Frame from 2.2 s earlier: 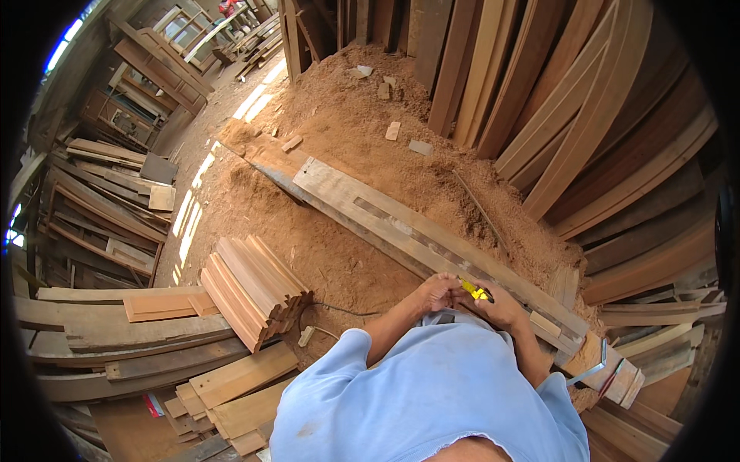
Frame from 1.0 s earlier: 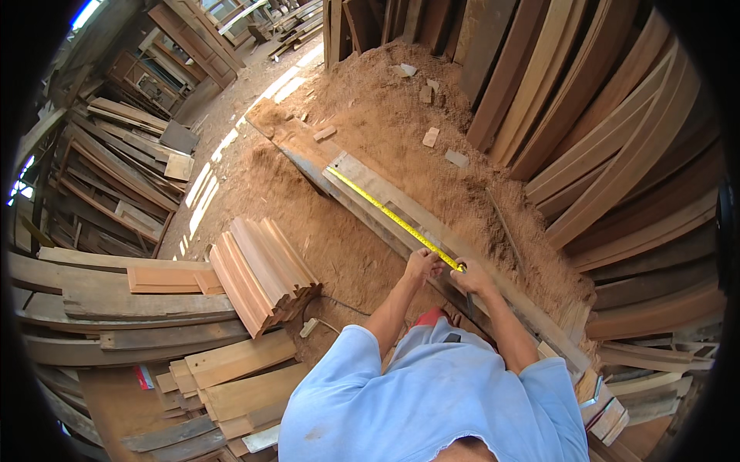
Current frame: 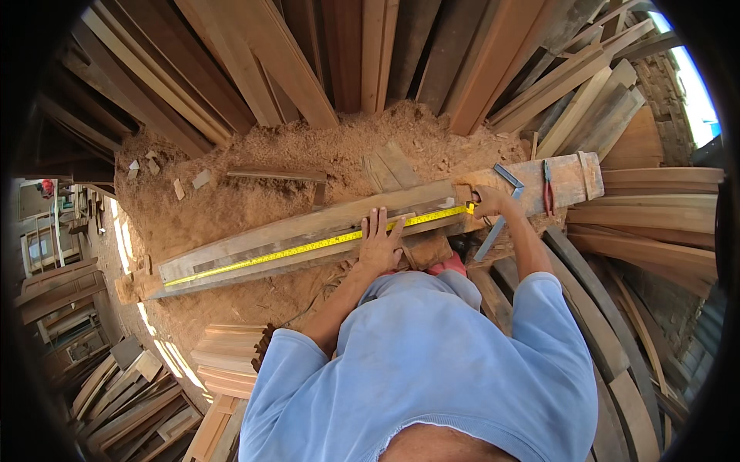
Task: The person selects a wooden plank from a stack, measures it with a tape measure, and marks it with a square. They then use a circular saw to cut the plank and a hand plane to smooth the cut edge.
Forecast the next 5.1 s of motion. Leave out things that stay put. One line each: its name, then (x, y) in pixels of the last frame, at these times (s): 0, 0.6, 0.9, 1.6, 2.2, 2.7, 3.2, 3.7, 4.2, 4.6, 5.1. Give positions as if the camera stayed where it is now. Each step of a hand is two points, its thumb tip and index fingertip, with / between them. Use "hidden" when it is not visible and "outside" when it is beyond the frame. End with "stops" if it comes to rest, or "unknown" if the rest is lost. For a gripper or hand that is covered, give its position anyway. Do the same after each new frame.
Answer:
yellow tape measure: (472, 206) (470, 206) (473, 205) (471, 204) (474, 202) (473, 202) (473, 202) (463, 208) (463, 224) (420, 267) (418, 256)
dark pencil: hidden hidden hidden (483, 207) (471, 218) (471, 216) (472, 214) hidden hidden hidden hidden
left hand: (399, 252)/(403, 216) (398, 248)/(410, 220) (404, 241)/(420, 218) stops
right hand: (477, 218)/(479, 200) (470, 190)/(477, 187) (489, 174)/(482, 182) (466, 209)/(472, 212) (456, 218)/(456, 214) (456, 215)/(455, 213) (456, 216)/(455, 214) (464, 216)/(458, 203) (461, 237)/(458, 224) (419, 276)/(414, 265) (413, 265)/(407, 257)

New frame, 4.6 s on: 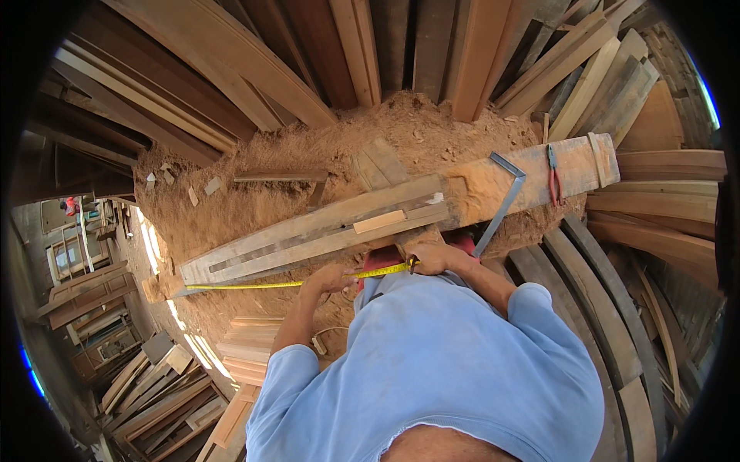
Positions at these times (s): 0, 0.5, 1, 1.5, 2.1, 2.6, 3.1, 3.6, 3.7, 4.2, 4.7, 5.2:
yellow tape measure: (412, 264) (409, 253) (432, 243) (518, 183) (535, 177) stops
short wide wooden board: (281, 177) (281, 177) (281, 177) (281, 177) (281, 177) (283, 176) (283, 171) (335, 185) (360, 207) (383, 184) (399, 168) (398, 167)
left hand: (356, 282)/(353, 280) (338, 276)/(328, 283) (410, 247)/(400, 247) (391, 224)/(376, 182) (381, 234)/(375, 194) (318, 190)/(302, 186) (313, 194)/(309, 192) (317, 239)/(324, 211) (333, 247)/(335, 220) (354, 277)/(362, 240) (378, 248)/(393, 223) (379, 249)/(394, 232)
right hand: (413, 273)/(410, 262) (407, 262)/(402, 253) (429, 256)/(428, 238) (509, 185)/(520, 179) (517, 190)/(520, 168) (437, 217)/(449, 211) (458, 226)/(461, 221) (371, 222)/(375, 214) (375, 223)/(378, 209) (402, 237)/(406, 231) (417, 223)/(419, 219) (437, 218)/(448, 218)

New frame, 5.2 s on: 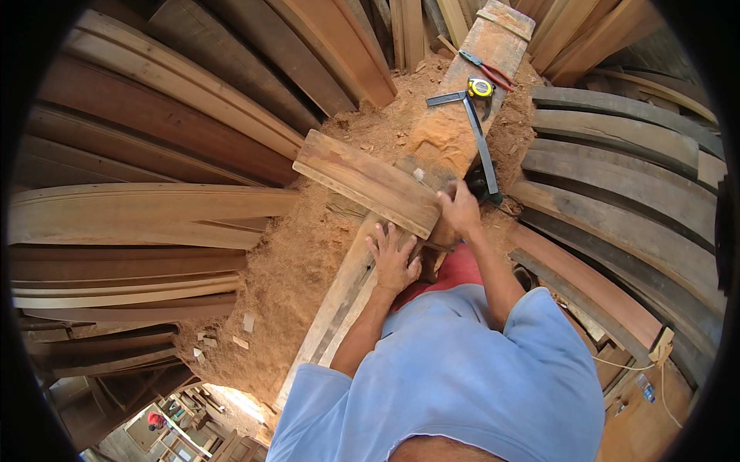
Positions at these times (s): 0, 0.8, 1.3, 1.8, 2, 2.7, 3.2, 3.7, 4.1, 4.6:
green circular saw: (482, 188) (482, 188) (482, 188) (482, 188) (482, 188) (482, 188) (493, 189) (520, 218) (540, 232) (509, 237)
left hand: (416, 261)/(415, 237) (425, 263)/(426, 239) (423, 259)/(421, 236) (414, 264)/(414, 242) (411, 267)/(410, 245) (401, 286)/(397, 268) (404, 290)/(401, 275) (407, 275)/(406, 254) (413, 261)/(412, 241) (416, 255)/(415, 235)
right hand: (438, 194)/(447, 186) (422, 165)/(424, 168) (459, 203)/(459, 200) (471, 217)/(473, 216) (482, 234)/(484, 235) (477, 211)/(474, 206) (477, 195)/(476, 192) (520, 228)/(521, 226) (543, 250)/(544, 252) (512, 270)/(517, 262)

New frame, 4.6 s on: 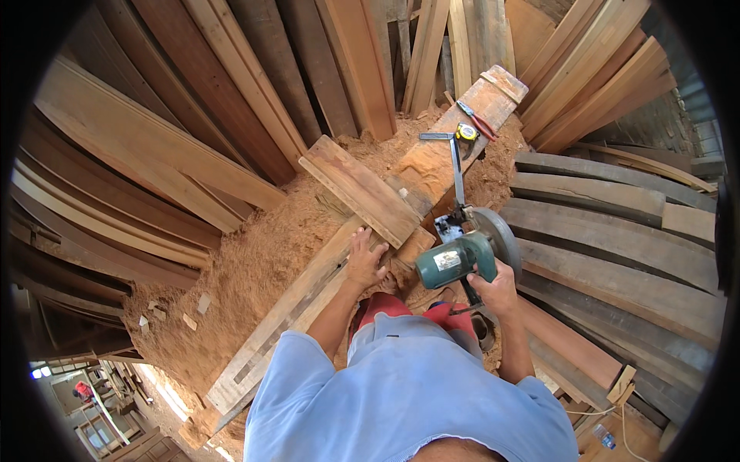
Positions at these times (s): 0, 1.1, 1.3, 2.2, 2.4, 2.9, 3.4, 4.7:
green circular saw: (469, 253) (434, 230) (437, 226) (448, 230) (449, 230) (446, 234) (438, 238) (430, 246)
left hand: (382, 267)/(384, 247) (422, 354)/(422, 355) (443, 371)/(444, 372) (375, 279)/(346, 245) (376, 280)/(349, 247) (374, 281)/(349, 249) (375, 280)/(349, 247) (382, 274)/(355, 243)
right hand: (470, 276)/(475, 271) (448, 245)/(450, 236) (448, 245)/(447, 235) (459, 253)/(460, 245) (459, 254)/(460, 245) (454, 252)/(455, 243) (447, 259)/(448, 251) (440, 271)/(443, 265)

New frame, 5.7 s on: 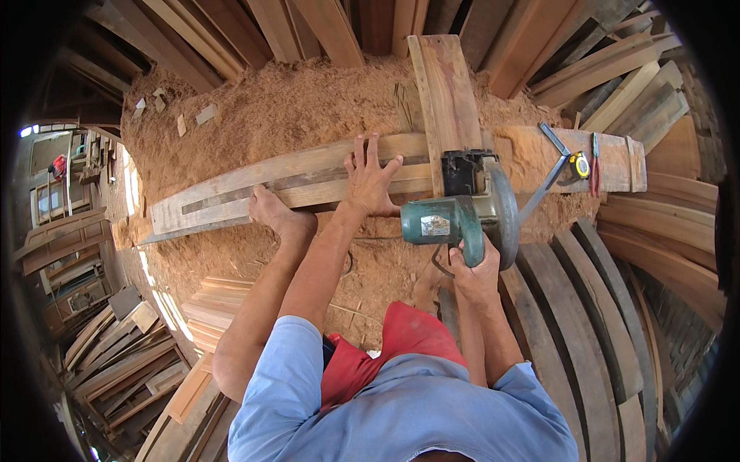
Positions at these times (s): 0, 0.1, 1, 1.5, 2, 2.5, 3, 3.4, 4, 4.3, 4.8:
green circular saw: (464, 215) (464, 214) (460, 202) (460, 197) (459, 187) (457, 180) (455, 171) (453, 164) (452, 146) (453, 137) (463, 119)
right hand: (455, 249)/(462, 246) (455, 248)/(462, 245) (456, 239)/(463, 233) (457, 232)/(463, 226) (457, 223)/(462, 218) (457, 214)/(462, 211) (456, 206)/(462, 201) (455, 198)/(460, 194) (452, 178)/(458, 176) (449, 169)/(454, 163) (438, 140)/(444, 129)

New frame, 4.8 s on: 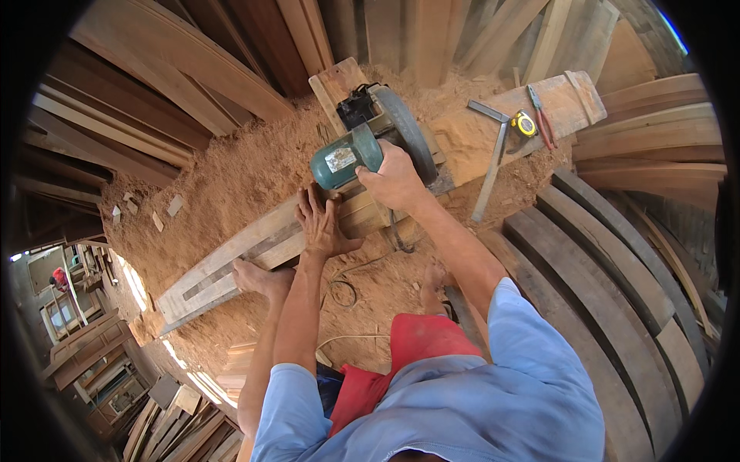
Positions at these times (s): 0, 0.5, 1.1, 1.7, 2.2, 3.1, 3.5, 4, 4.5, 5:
short wide wooden board: (342, 90) (342, 90) (342, 90) (342, 90) (342, 90) (342, 90) (342, 90) (342, 90) (342, 90) (379, 146)
green circular saw: (372, 144) (495, 243) (523, 264) (494, 233) (506, 210) (479, 218) hidden hidden hidden hidden
small wooden offcut block: hidden (428, 146) (428, 146) (428, 146) (428, 146) (428, 146) (428, 146) (462, 157) (250, 156) (110, 186)
left hand: (355, 242)/(334, 194) (354, 241)/(332, 194) (349, 236)/(328, 191) (343, 243)/(336, 196) (340, 255)/(336, 197) (344, 253)/(337, 199) (362, 243)/(342, 197) (377, 241)/(361, 192) (370, 245)/(373, 195) (352, 238)/(370, 208)
right hand: (363, 170)/(368, 156) (493, 267)/(494, 247) (509, 263)/(514, 257) (481, 238)/(486, 234) (488, 218)/(488, 215) (465, 244)/(468, 244) (442, 167)/(459, 149) (480, 139)/(481, 148) (243, 158)/(250, 128) (404, 221)/(410, 221)

